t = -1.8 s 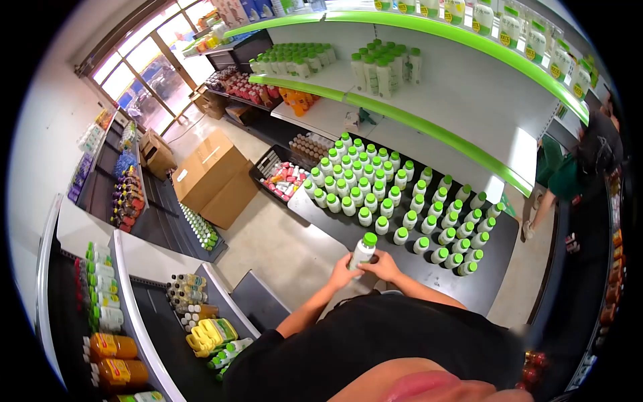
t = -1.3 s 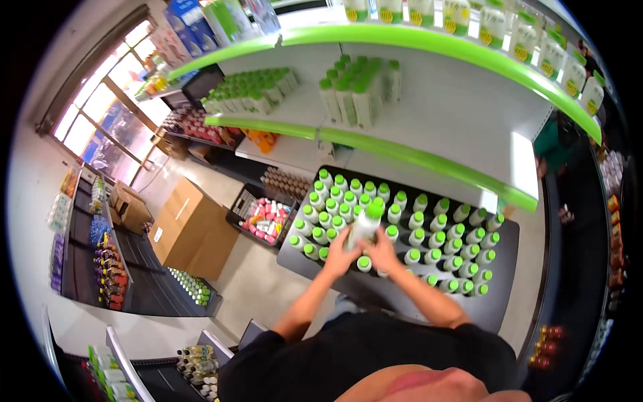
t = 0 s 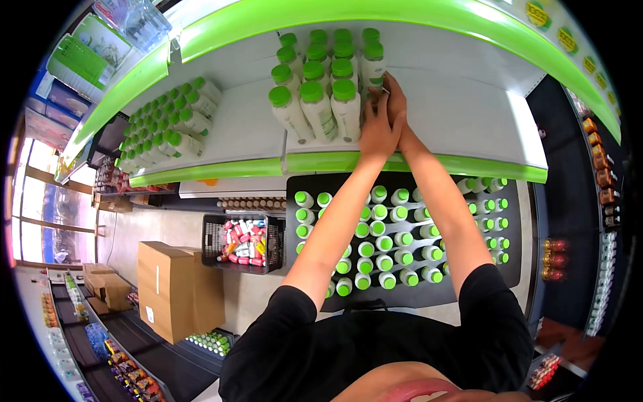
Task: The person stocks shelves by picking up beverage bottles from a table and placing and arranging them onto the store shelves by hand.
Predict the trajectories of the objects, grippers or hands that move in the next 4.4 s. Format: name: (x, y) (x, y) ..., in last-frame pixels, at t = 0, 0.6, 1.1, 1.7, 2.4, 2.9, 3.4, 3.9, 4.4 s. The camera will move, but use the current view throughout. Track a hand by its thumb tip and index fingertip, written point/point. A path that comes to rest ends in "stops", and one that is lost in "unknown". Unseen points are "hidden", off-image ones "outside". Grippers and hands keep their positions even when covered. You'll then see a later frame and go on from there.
left hand: (403, 114)/(385, 95) (406, 133)/(402, 131) (449, 318)/(445, 320) (490, 385)/(493, 381) (488, 395)/(486, 397) (517, 370)/(513, 371) (529, 386)/(526, 387) (525, 393)/(522, 395) (522, 394)/(520, 397)
right hand: (376, 86)/(383, 72) (444, 297)/(442, 294) (462, 342)/(464, 334) (478, 381)/(481, 375) (433, 386)/(430, 383) (462, 372)/(460, 371) (530, 398)/(529, 397) (513, 399)/(513, 400) (514, 389)/(513, 389)

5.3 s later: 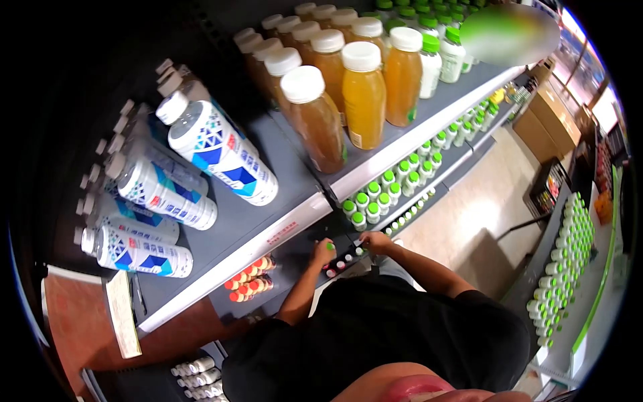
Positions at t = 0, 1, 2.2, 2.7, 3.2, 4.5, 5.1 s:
white bottle with green cap: (330, 249) (358, 263) (487, 273) (524, 244) (547, 233) hidden hidden
left hand: (335, 251)/(331, 242) (364, 271)/(358, 257) (478, 277)/(474, 272) (518, 244)/(513, 243) (539, 227)/(535, 231) unknown
right hand: (362, 245)/(361, 241) (360, 268)/(360, 257) (497, 271)/(485, 279) (531, 248)/(519, 260) (550, 240)/(539, 245) unknown

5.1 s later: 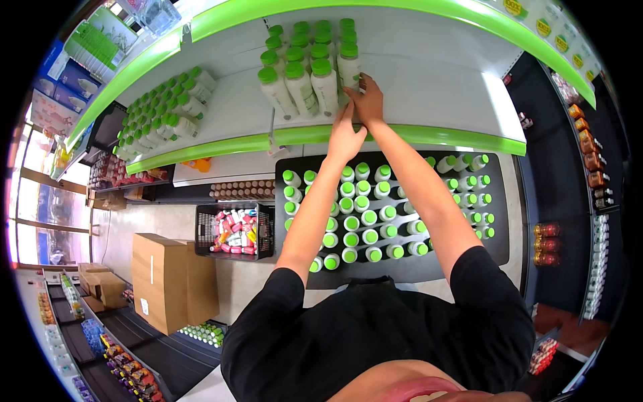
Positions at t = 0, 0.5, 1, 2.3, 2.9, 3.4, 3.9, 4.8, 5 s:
left hand: (363, 126)/(350, 100) (374, 252)/(375, 244) (510, 291)/(516, 287) (535, 341)/(533, 345) (553, 332)/(550, 336) (557, 341)/(555, 344) (556, 339)/(551, 341) (534, 354)/(530, 356) (524, 377)/(520, 380)
right hand: (346, 89)/(359, 75) (425, 238)/(429, 232) (563, 384)/(571, 381) unknown

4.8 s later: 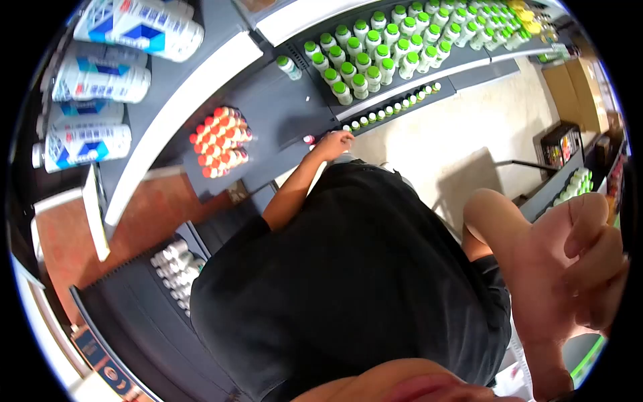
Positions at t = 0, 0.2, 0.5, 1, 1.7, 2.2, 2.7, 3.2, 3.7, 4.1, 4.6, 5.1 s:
white bottle with green cap and teal label: (289, 68) (289, 68) (293, 70) (292, 71) (309, 104) (314, 105) (325, 126) (420, 196) (451, 202) (516, 185) (564, 199) (594, 228)
left hand: (349, 145)/(352, 139) (324, 93)/(324, 86) (295, 59)/(285, 50) (290, 68)/(292, 60) (308, 107)/(307, 95) (318, 108)/(317, 96) (334, 129)/(335, 118) (419, 209)/(424, 195) (440, 198)/(447, 196) (511, 180)/(513, 174) (564, 196)/(564, 195) (592, 222)/(595, 224)
right hand: (554, 352)/(566, 317) (538, 384)/(551, 349) (486, 398)/(503, 363) outside/(430, 386) (439, 111)/(428, 109) (320, 107)/(318, 95) (327, 131)/(330, 119) (429, 202)/(433, 201) (473, 215)/(468, 215) (533, 194)/(529, 196) (568, 200)/(567, 204) (599, 224)/(596, 229)

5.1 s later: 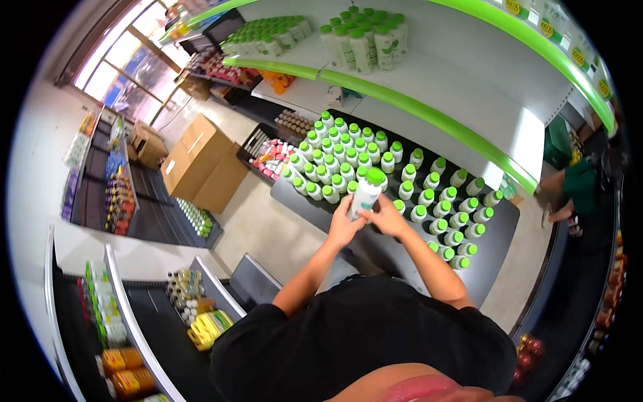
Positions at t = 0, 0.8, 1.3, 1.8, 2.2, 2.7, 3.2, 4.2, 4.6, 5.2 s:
white bottle with green cap and teal label: (366, 195) (378, 52) stops
left hand: (366, 217)/(359, 195) (371, 84)/(368, 63) (353, 112)/(359, 105) (313, 139)/(316, 136) (447, 258)/(434, 249) (399, 367)/(395, 353) outside outside outside outside
right hand: (361, 212)/(366, 194) (366, 59)/(383, 53) (368, 65)/(385, 59) (375, 223)/(375, 226) (458, 236)/(453, 224) (395, 367)/(406, 353) outside outside outside outside

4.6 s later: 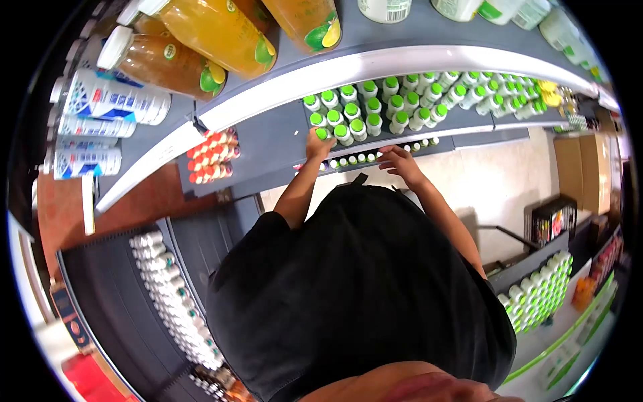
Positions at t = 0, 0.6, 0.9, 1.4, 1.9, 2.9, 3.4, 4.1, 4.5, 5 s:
white bottle with green cap: (323, 137) (325, 141) (323, 155) (383, 180) (427, 208) (480, 248) (524, 255) (547, 361) (540, 389) (536, 389)
left hand: (334, 139)/(319, 128) (331, 142)/(320, 135) (329, 157)/(326, 149) (379, 196)/(386, 185) (424, 219)/(430, 212) (490, 244)/(486, 235) (533, 252)/(527, 244) (550, 354)/(553, 357) (544, 376)/(545, 383) (536, 377)/(541, 383)
right hand: (386, 152)/(380, 152) (324, 147)/(322, 130) (319, 161)/(321, 150) (383, 186)/(394, 180) (433, 220)/(438, 218) (490, 264)/(479, 261) (528, 274)/(521, 268) (554, 355)/(550, 360) (543, 383)/(538, 391) (538, 383)/(534, 390)

